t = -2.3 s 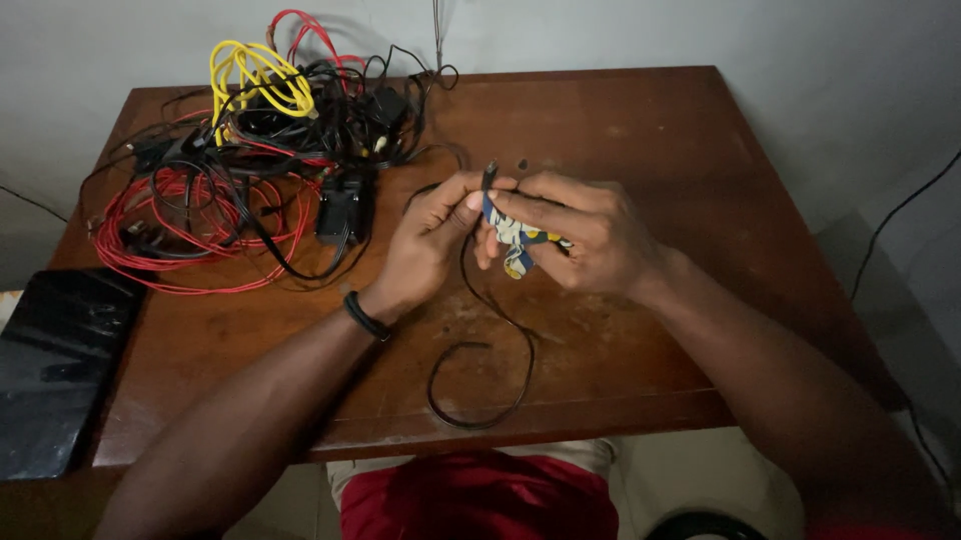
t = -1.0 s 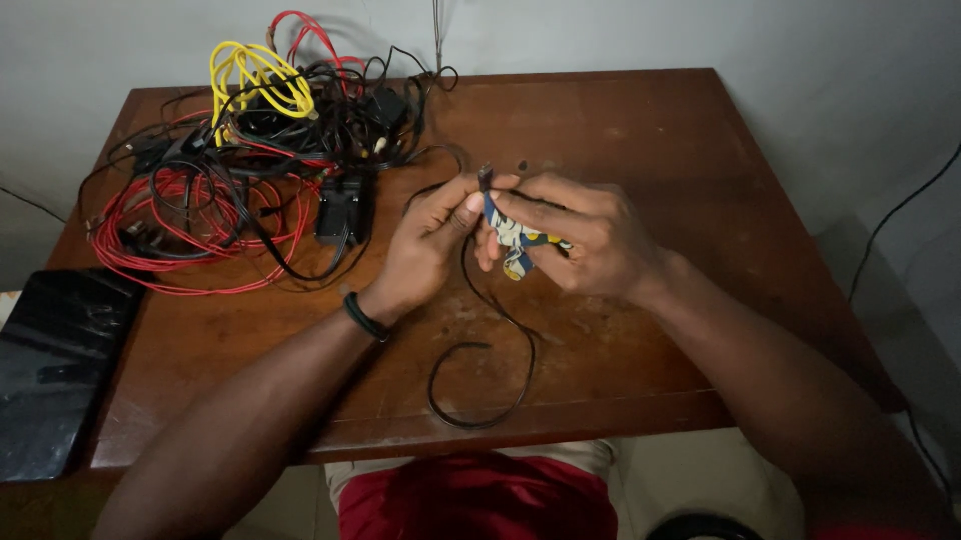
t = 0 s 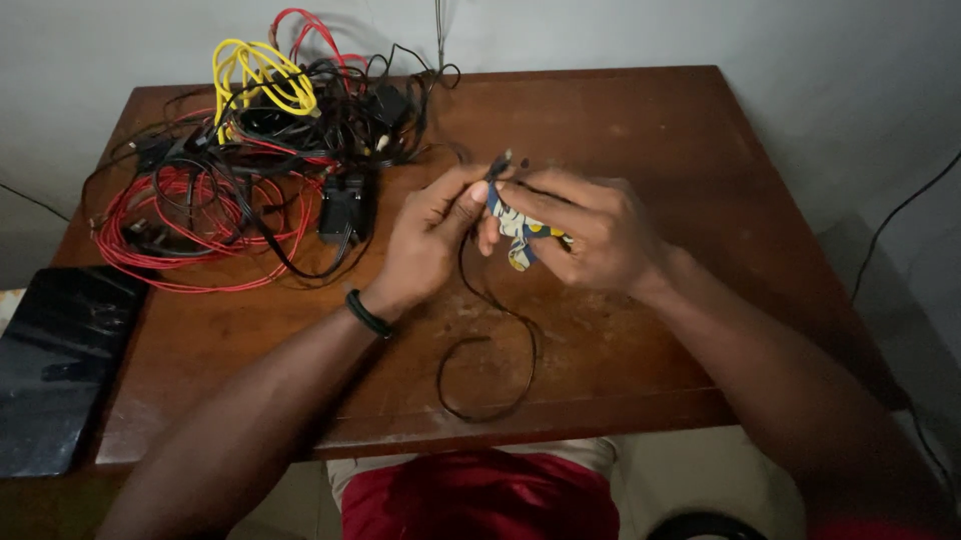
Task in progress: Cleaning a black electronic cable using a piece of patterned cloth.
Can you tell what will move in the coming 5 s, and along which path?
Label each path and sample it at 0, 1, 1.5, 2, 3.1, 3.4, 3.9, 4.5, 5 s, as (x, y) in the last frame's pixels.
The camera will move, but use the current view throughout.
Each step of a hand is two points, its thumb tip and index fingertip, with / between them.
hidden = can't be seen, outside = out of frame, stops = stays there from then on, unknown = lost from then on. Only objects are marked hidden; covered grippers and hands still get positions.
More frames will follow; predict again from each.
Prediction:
black cable with connector: (461, 270) (489, 249) (495, 257) (493, 269) (493, 270) (490, 272) stops
left hand: (483, 190)/(507, 174) (488, 194)/(487, 188) (486, 197)/(496, 185) (487, 194)/(489, 184) (492, 201)/(496, 184) (492, 205)/(493, 191) (494, 206)/(491, 191) (492, 202)/(496, 188) (482, 193)/(489, 181)
right hand: (531, 221)/(503, 188) (539, 229)/(503, 183) (543, 227)/(501, 185) (540, 221)/(516, 177) (547, 235)/(511, 185) stops

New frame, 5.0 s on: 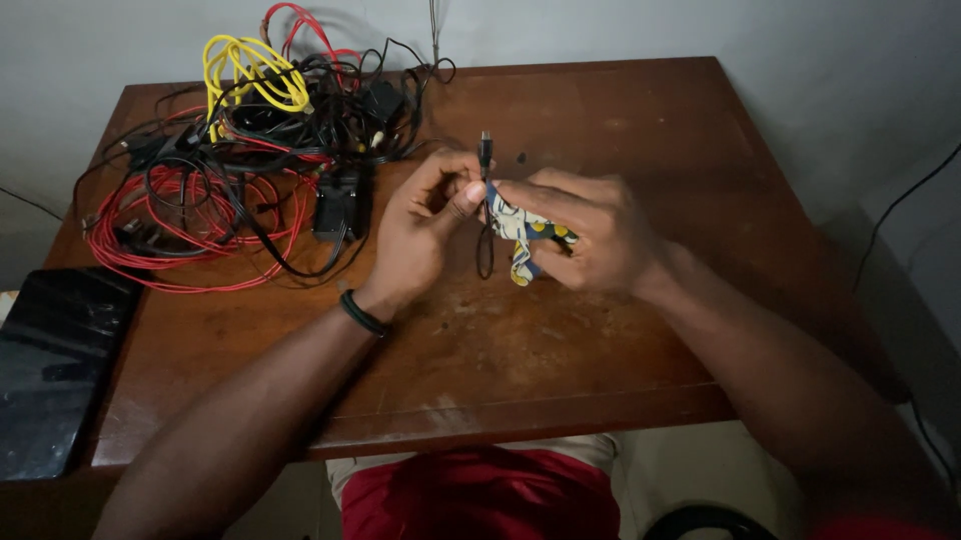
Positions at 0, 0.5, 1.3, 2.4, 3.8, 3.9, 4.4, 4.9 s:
blue, white and yellow patterned cloth: (520, 226) (523, 215) (520, 221) (521, 228) (527, 210) (533, 202) (524, 209) (539, 181)
left hand: (479, 188)/(486, 176) (485, 190)/(489, 174) (482, 188)/(495, 168) (485, 193)/(490, 176) (480, 188)/(491, 171) (481, 188)/(489, 169) (490, 193)/(497, 170) (494, 194)/(501, 159)
right hand: (542, 233)/(504, 182) (541, 218)/(518, 166) (541, 224)/(508, 172) (540, 228)/(502, 184) (538, 222)/(519, 169) (547, 213)/(536, 168) (532, 211)/(521, 167) (545, 193)/(545, 138)

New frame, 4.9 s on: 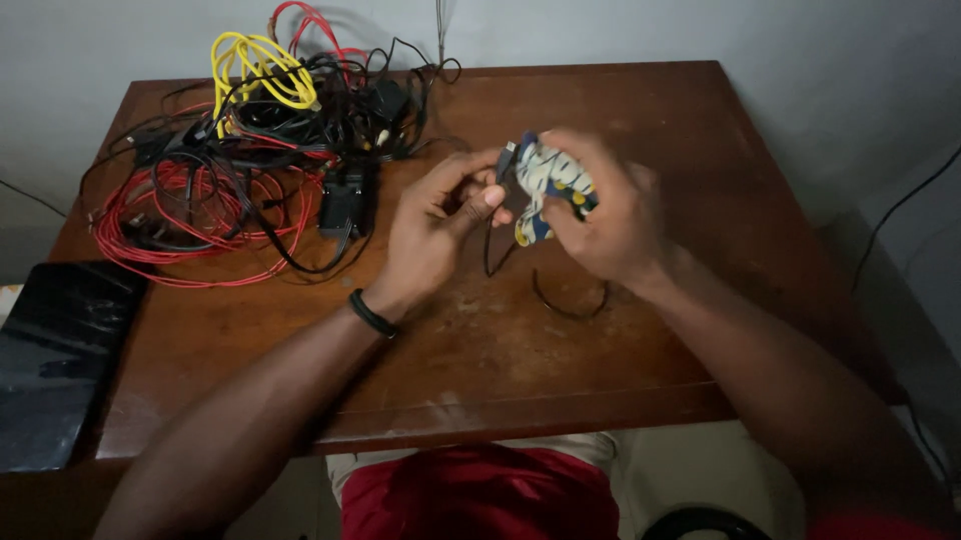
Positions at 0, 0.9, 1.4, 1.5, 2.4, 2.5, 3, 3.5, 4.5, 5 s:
black cable with connector: (486, 261) (490, 261) (488, 260) (485, 260) (478, 270) (479, 269) (477, 270) (464, 270) (461, 279) (479, 279)
blue, white and yellow patterned cloth: (544, 180) (525, 187) (551, 170) (555, 166) (523, 186) (527, 178) (553, 161) (518, 176) (520, 178) (543, 162)
right hand: (549, 192)/(549, 137) (539, 204)/(504, 180) (566, 172)/(553, 114) (563, 173)/(566, 106) (538, 198)/(497, 174) (544, 186)/(512, 160) (573, 160)/(566, 108) (542, 183)/(510, 164) (537, 185)/(499, 165) (565, 175)/(534, 143)

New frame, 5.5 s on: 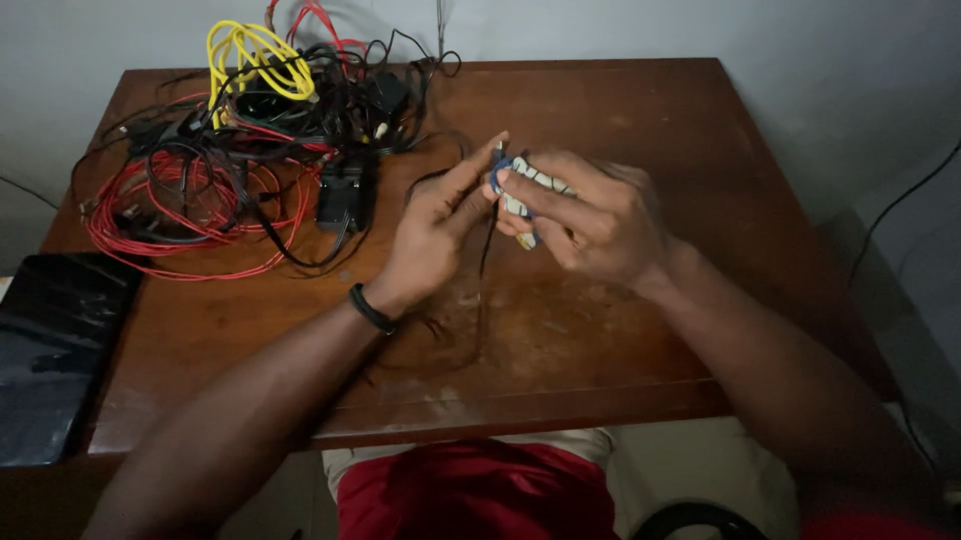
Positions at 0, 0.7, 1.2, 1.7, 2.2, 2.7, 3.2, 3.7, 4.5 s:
black cable with connector: (482, 270) (489, 265) (469, 278) (442, 311) (442, 308) (449, 304) (449, 303) (449, 304) (467, 284)
blue, white and yellow patterned cloth: (521, 189) (528, 174) (543, 176) (536, 189) (542, 197) (529, 208) (526, 208) (528, 209) (537, 206)
left hand: (495, 190)/(503, 134) (501, 196)/(519, 144) (509, 197)/(521, 153) (517, 203)/(517, 176) (509, 194)/(513, 174) (503, 193)/(495, 170) (504, 202)/(495, 189) (500, 208)/(489, 195) (502, 190)/(509, 174)
right hand: (542, 193)/(502, 174) (540, 178)/(507, 163) (554, 175)/(548, 127) (536, 184)/(534, 162) (548, 170)/(544, 150) (535, 190)/(526, 164) (527, 210)/(515, 188) (528, 207)/(512, 191) (545, 187)/(536, 166)

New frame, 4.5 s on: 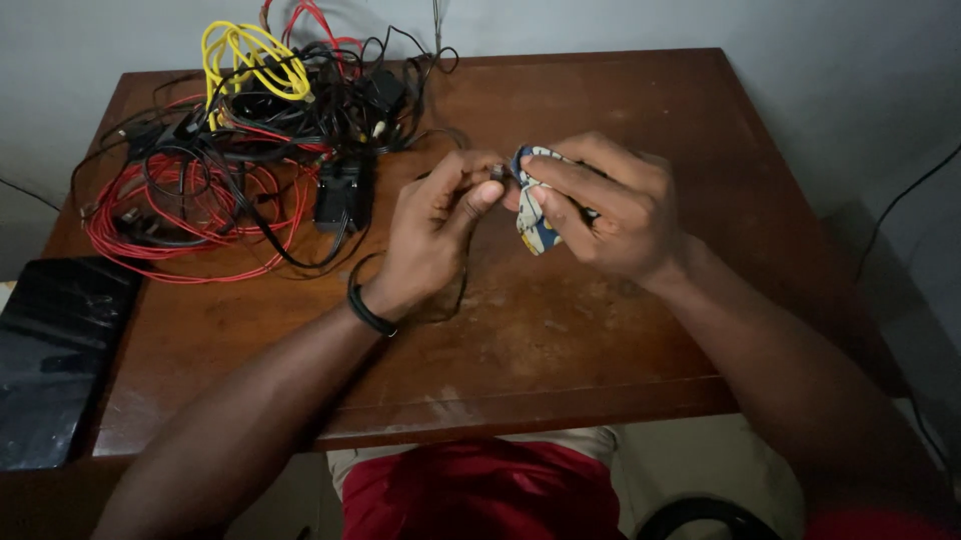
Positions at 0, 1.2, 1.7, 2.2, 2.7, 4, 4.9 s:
black cable with connector: (464, 282) (482, 273) (478, 275) (479, 275) (478, 278) (451, 308) (458, 303)
right hand: (541, 183)/(532, 162) (534, 190)/(524, 170) (527, 199)/(513, 180) (528, 201)/(517, 180) (536, 186)/(528, 163) (531, 194)/(537, 155) (524, 195)/(523, 170)

